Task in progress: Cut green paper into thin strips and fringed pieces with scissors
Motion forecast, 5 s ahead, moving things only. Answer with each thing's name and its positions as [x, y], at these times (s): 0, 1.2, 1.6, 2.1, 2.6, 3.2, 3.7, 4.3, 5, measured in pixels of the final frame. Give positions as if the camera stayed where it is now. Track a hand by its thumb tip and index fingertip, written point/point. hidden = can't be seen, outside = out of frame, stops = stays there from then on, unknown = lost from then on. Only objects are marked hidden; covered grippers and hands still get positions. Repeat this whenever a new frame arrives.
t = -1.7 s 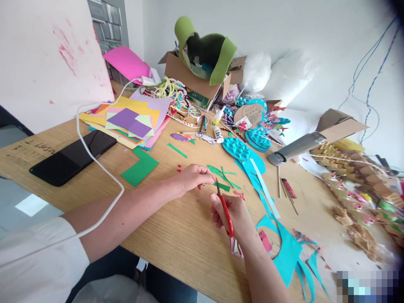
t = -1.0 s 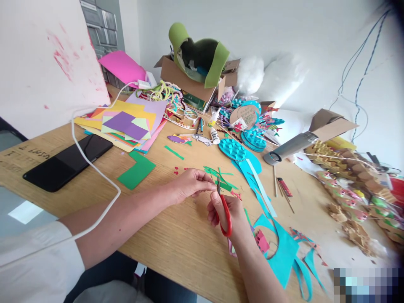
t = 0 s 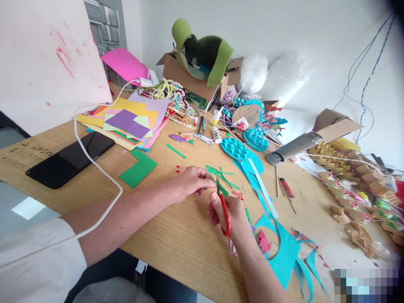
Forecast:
small green paper piece: [221, 188] [217, 182] stops

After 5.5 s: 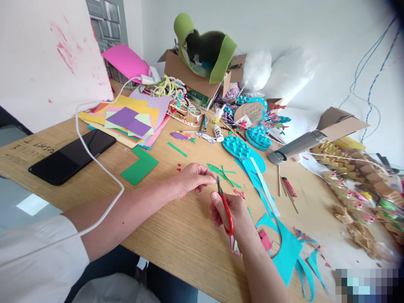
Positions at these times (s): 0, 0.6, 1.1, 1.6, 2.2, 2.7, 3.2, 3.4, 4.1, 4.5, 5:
red-handled scissors: [224, 203] [225, 203] [225, 203] [225, 203] [224, 203] [223, 203] [226, 200] [226, 200] [209, 202] [209, 204] [214, 199]
short green paper strip: hidden hidden hidden hidden hidden hidden [200, 183] [200, 183] [200, 183] [207, 192] [207, 182]
left hand: [217, 182]/[215, 182] [218, 183]/[215, 183] [218, 184]/[215, 183] [218, 182]/[215, 182] [217, 181]/[215, 181] [217, 181]/[214, 181] [201, 172]/[199, 174] [195, 175]/[193, 177] [216, 160]/[223, 173] [213, 196]/[211, 194] [214, 166]/[211, 172]
right hand: [206, 194]/[214, 213] [206, 195]/[214, 214] [206, 194]/[213, 212] [206, 194]/[214, 213] [204, 194]/[214, 213] [205, 194]/[213, 211] [212, 189]/[219, 208] [214, 187]/[221, 207] [199, 202]/[215, 208] [201, 202]/[217, 208] [208, 197]/[218, 199]

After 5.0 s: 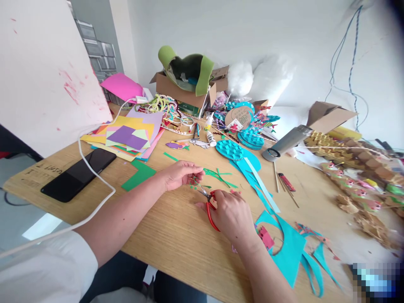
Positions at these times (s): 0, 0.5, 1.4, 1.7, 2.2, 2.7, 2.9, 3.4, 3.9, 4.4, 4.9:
red-handled scissors: [210, 201] [212, 197] [223, 195] [231, 195] [227, 198] [214, 204] stops
short green paper strip: [202, 185] [205, 182] [208, 176] [213, 187] [211, 195] [206, 177] [206, 177] [208, 183] stops
left hand: [204, 169]/[203, 175] [203, 172]/[203, 170] [207, 175]/[202, 175] [212, 188]/[209, 189] [212, 198]/[210, 197] [206, 175]/[200, 177] [207, 176]/[200, 177] [208, 184]/[207, 185] stops
right hand: [203, 199]/[214, 200] [207, 196]/[217, 200] [211, 188]/[219, 199] [214, 188]/[217, 195] [211, 190]/[214, 199] [198, 197]/[212, 215] [198, 197]/[212, 216] [199, 195]/[210, 215] stops

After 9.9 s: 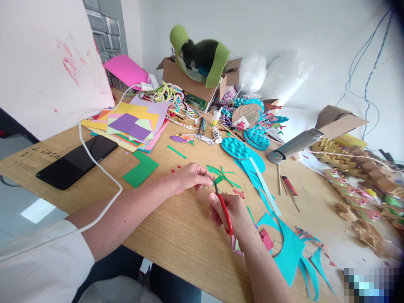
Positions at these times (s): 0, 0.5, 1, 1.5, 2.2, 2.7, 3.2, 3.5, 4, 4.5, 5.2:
red-handled scissors: [222, 203] [222, 203] [223, 203] [222, 203] [230, 199] [225, 202] stops
right hand: [205, 194]/[213, 214] [204, 195]/[213, 214] [205, 193]/[214, 214] [204, 195]/[213, 214] [216, 186]/[214, 208] [210, 189]/[212, 210] stops

